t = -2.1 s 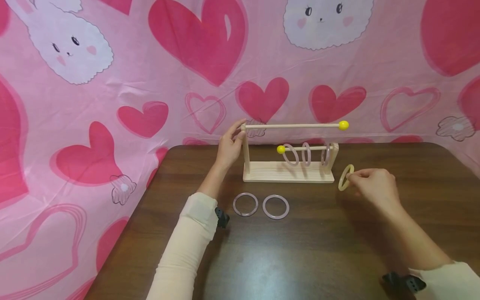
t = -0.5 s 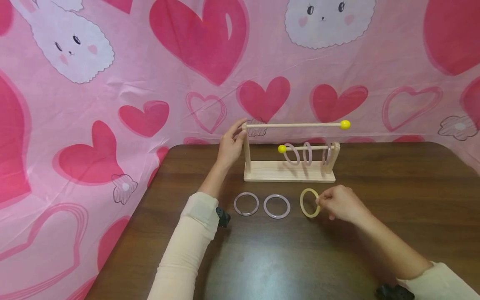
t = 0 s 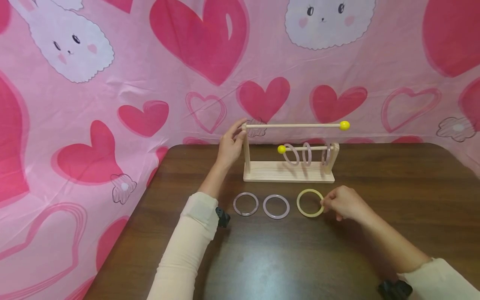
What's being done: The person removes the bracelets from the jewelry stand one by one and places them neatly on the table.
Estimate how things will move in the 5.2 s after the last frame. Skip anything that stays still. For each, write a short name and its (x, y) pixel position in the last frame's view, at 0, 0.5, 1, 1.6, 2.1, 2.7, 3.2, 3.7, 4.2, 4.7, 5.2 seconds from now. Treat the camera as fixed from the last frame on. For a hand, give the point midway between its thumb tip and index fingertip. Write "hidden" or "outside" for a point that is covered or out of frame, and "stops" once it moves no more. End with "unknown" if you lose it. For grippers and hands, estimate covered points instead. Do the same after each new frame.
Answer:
right hand: (324, 207) (326, 209) (326, 210) (326, 211) (326, 210) (309, 178) (300, 161) (299, 159) (296, 160) stops

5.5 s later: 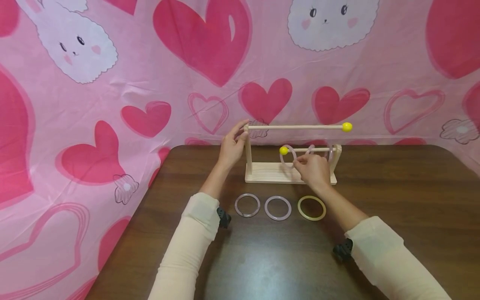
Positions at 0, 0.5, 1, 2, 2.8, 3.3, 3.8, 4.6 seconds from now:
pale pink bangle: (288, 156) (286, 154) (281, 155) (285, 176) (319, 184) (338, 186) (346, 198) (349, 207)
right hand: (296, 161) (293, 159) (290, 161) (297, 181) (334, 188) (354, 190) (362, 201) (367, 211)

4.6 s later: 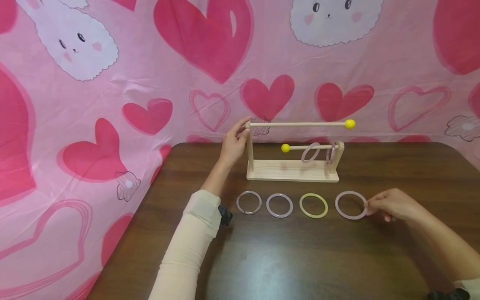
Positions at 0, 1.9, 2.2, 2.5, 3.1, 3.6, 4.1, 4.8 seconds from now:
right hand: (369, 209) (373, 201) (358, 167) (331, 153) (307, 155) (303, 154) (308, 153) (310, 156)

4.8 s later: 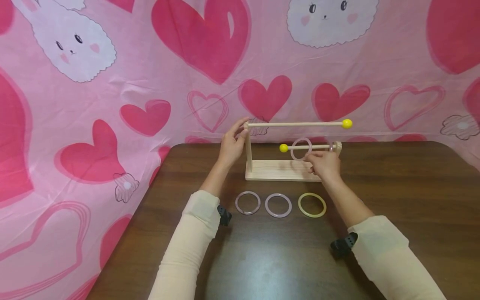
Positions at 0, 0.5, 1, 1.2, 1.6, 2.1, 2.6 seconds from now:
pale pink bangle: (301, 149) (296, 151) (289, 150) (286, 152) (281, 153) (285, 165) (299, 173)
right hand: (308, 156) (303, 157) (297, 157) (294, 157) (289, 160) (295, 170) (311, 179)

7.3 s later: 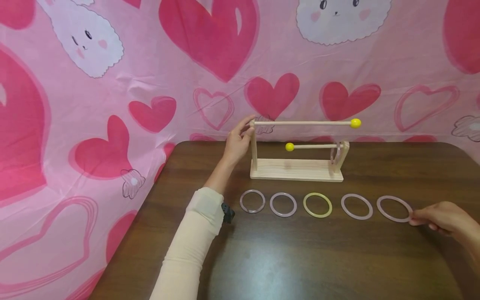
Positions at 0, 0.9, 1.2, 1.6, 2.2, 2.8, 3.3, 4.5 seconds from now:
clear mauve bangle: (336, 152) (336, 152) (336, 152) (336, 152) (336, 153) (331, 153) (327, 153) (306, 153)

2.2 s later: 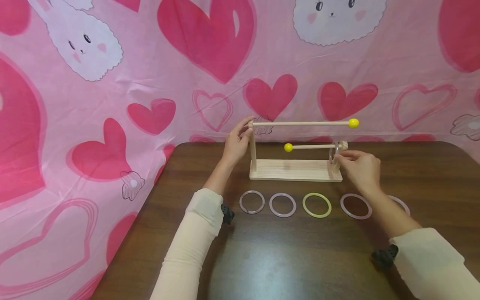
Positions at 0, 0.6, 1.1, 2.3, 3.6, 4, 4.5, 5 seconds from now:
clear mauve bangle: (335, 152) (330, 152) (326, 153) (305, 153) (291, 155) (300, 157) (323, 163) (352, 163)
right hand: (341, 155) (343, 155) (339, 155) (316, 155) (303, 157) (314, 158) (339, 166) (367, 166)

